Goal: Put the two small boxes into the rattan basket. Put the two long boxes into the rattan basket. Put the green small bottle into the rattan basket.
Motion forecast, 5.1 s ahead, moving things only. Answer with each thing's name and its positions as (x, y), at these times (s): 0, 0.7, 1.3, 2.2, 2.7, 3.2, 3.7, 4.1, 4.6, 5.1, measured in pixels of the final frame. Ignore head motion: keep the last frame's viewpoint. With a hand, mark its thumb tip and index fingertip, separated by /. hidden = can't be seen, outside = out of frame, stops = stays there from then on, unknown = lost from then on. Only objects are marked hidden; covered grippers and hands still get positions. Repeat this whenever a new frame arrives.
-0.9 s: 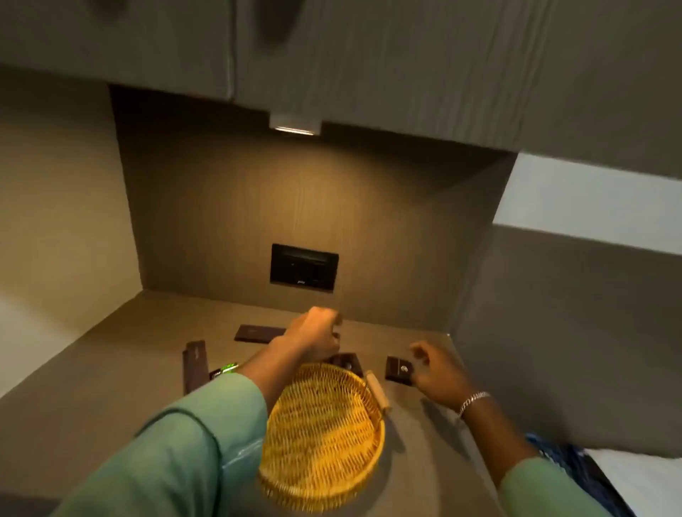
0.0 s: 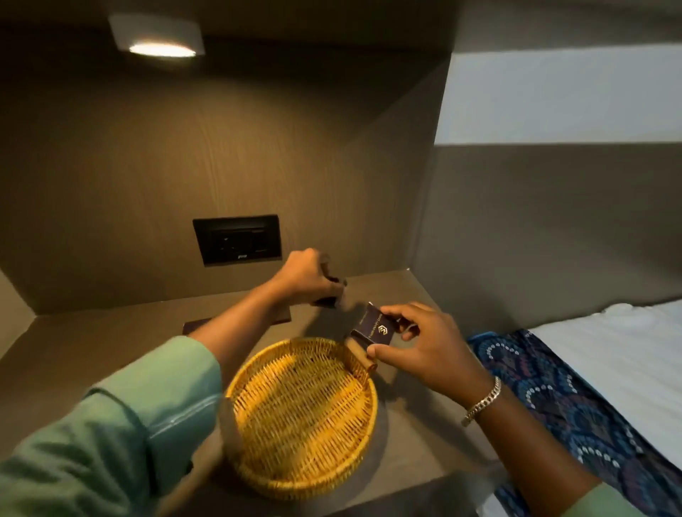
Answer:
small dark brown box: (330, 292) (310, 406) (305, 411) stops
small dark brown box: (374, 325) (328, 434) (326, 444) (335, 445) stops
long dark brown box: (134, 410) (134, 410) (134, 410) (147, 411) (237, 362) (246, 406) (248, 406) (265, 409) (258, 419) (258, 419)
long dark brown box: (229, 322) (229, 322) (229, 322) (233, 323) (256, 290) (308, 350) (319, 368) (320, 377) (330, 386) (330, 386)
left hand: (343, 296)/(327, 284) (312, 413)/(319, 383) (306, 382)/(310, 354) (148, 361)/(112, 369) (243, 312)/(188, 275) (256, 365)/(220, 334) (258, 367)/(217, 339) (255, 365)/(214, 351) (245, 437)/(230, 423) (249, 450)/(235, 432)
right hand: (367, 360)/(375, 315) (316, 456)/(342, 434) (328, 449)/(338, 436) (242, 322)/(233, 305) (253, 302)/(244, 275) (299, 368)/(290, 319) (303, 382)/(310, 334) (261, 333)/(266, 295) (141, 398)/(132, 375) (181, 392)/(169, 386)

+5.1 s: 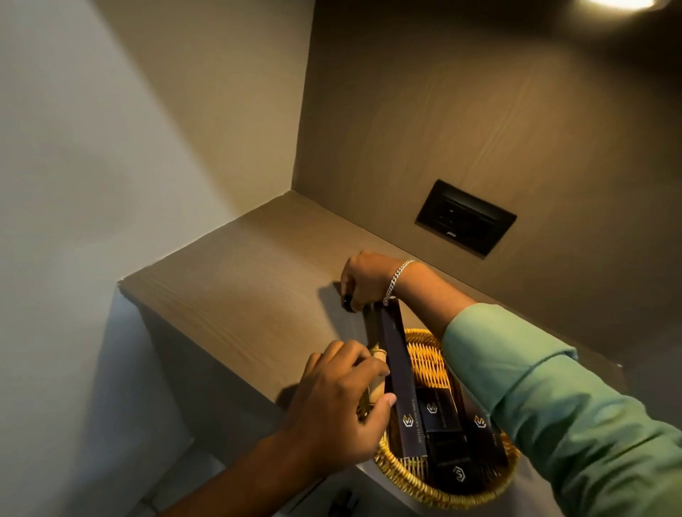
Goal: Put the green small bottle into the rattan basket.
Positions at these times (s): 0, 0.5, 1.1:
small green bottle with black cap: (351, 303) (436, 310) (434, 363)
right hand: (352, 306)/(345, 295) (435, 319)/(429, 293) (439, 367)/(428, 328)

